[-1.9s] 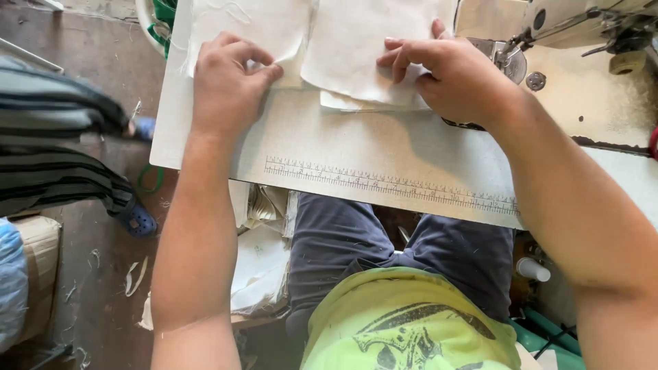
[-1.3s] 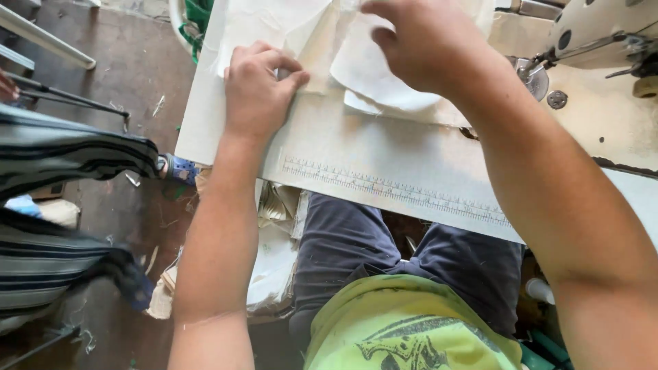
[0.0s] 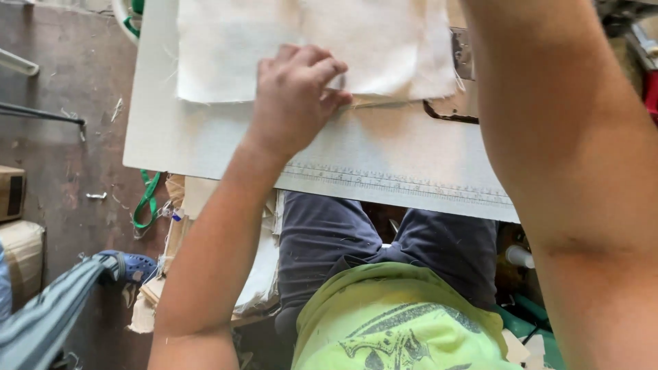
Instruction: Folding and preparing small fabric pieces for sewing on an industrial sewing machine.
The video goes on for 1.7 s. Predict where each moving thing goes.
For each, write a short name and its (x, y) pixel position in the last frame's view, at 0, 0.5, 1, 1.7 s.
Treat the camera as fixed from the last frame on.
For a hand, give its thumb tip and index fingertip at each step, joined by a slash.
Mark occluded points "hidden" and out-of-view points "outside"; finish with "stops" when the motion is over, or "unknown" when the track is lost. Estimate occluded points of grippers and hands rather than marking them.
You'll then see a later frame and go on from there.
large pile of white fabric squares: (239, 46) (239, 46) (239, 46) (223, 58)
stack of rounded white fabric pieces: (365, 46) (360, 39) (361, 36) (366, 67)
left hand: (346, 98)/(340, 73) (387, 101)/(375, 69) (377, 87)/(369, 76) (236, 79)/(233, 82)
right hand: (324, 53)/(301, 4) (406, 68)/(391, 45) (444, 36)/(414, 22) (321, 51)/(303, 37)

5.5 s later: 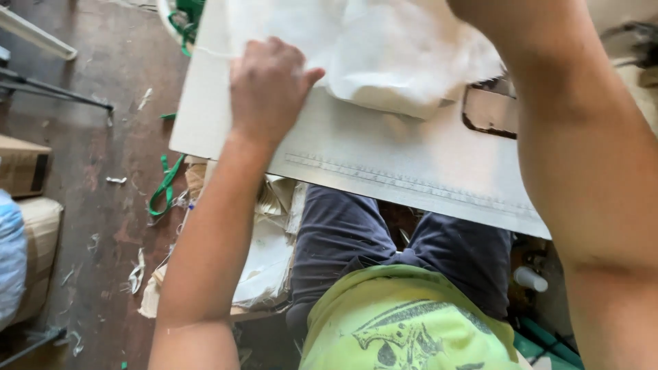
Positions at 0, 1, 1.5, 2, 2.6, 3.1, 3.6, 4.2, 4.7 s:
large pile of white fabric squares: (283, 26) (319, 51) stops
small stack of cream fabric pieces: hidden hidden hidden hidden (461, 157) (442, 151) (439, 151) (445, 152) (445, 151)
left hand: (319, 69)/(302, 61) (452, 126)/(464, 94) (641, 282)/outside outside (443, 212)/(436, 193) (444, 186)/(426, 181) (446, 216)/(437, 208) (451, 228)/(445, 214) (462, 198)/(446, 201)

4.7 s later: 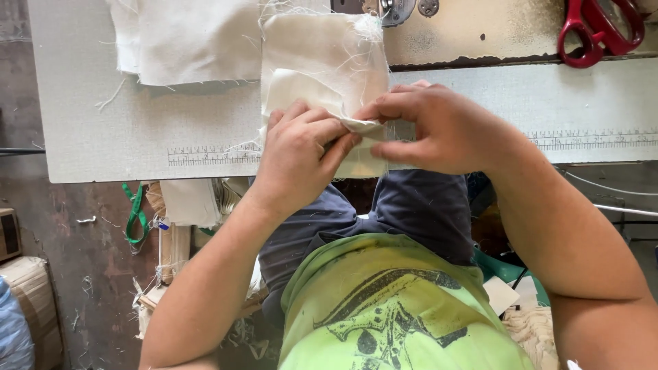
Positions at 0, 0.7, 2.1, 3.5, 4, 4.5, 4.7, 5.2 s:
large pile of white fabric squares: (193, 36) (193, 36) (193, 36) (193, 36) (4, 124) outside outside outside
small stack of cream fabric pieces: (324, 90) (325, 92) (326, 88) (304, 195) hidden hidden hidden hidden
left hand: (360, 136)/(348, 143) (363, 146)/(351, 152) (381, 164)/(359, 163) (254, 158)/(269, 129) (21, 157)/outside outside outside outside
right hand: (370, 144)/(363, 133) (374, 129)/(369, 135) (370, 125)/(366, 129) (336, 200)/(271, 129) unknown

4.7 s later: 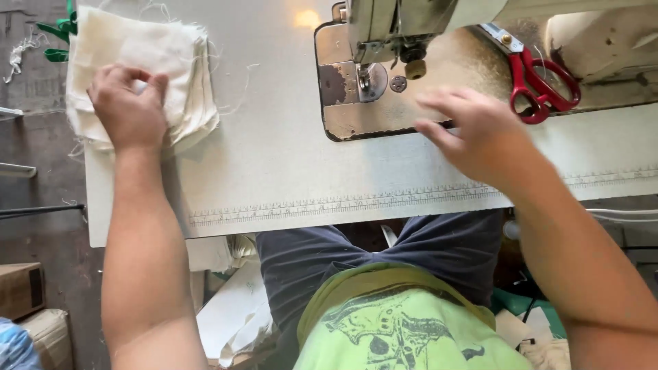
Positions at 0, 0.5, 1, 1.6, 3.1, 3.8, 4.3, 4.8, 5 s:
large pile of white fabric squares: (142, 77) (139, 79) (140, 96) stops
white fabric square: hidden hidden (242, 118) (356, 202) (357, 192) (338, 188) (335, 159) (334, 146) (333, 146)
left hand: (167, 77)/(153, 81) (163, 74)/(135, 74) (261, 132)/(252, 118) (335, 161)/(329, 154) (316, 142)/(318, 149) (375, 174)/(361, 133) (376, 155)/(366, 109) (372, 145)/(363, 97) (376, 152)/(365, 105)
right hand: (424, 129)/(426, 111) (391, 62)/(384, 65) (421, 92)/(428, 63) (413, 181)/(407, 152) (419, 154)/(415, 156) (384, 223)/(386, 212) (367, 129)/(369, 94) (367, 115)/(367, 79) (368, 103)/(366, 63)

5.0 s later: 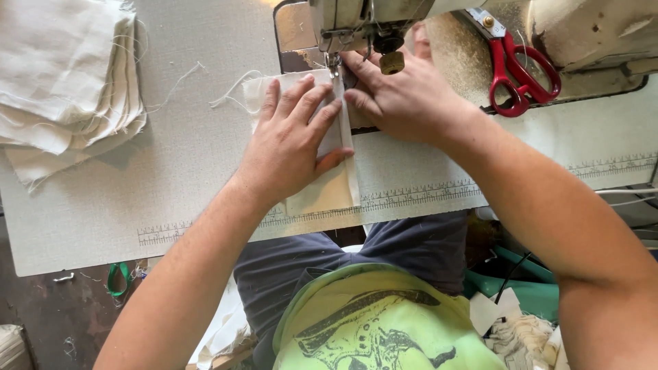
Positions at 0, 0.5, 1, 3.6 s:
red-handled scissors: (506, 57) (506, 57) (506, 57) (516, 68)
left hand: (354, 149)/(340, 96) (355, 165)/(343, 126) (357, 173)/(344, 128) unknown
right hand: (343, 94)/(338, 46) (363, 204)/(366, 193) (356, 204)/(356, 203) (529, 103)/(537, 77)

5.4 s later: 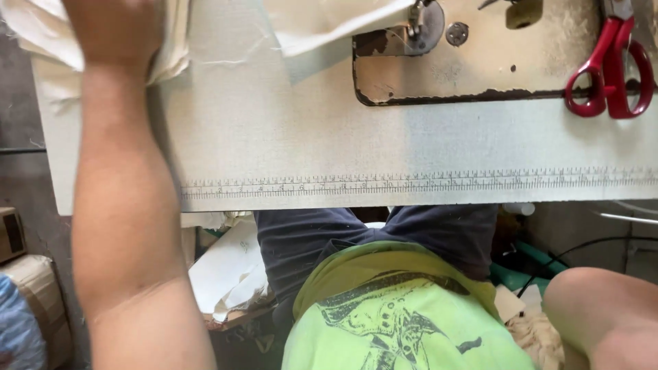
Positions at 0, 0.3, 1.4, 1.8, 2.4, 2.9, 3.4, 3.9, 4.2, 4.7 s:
large pile of white fabric squares: hidden (123, 27) (100, 21) stops
white fabric square: hidden hidden (373, 173) (375, 168) (376, 167) (376, 166) (363, 180) (360, 150) (360, 137) (363, 112)

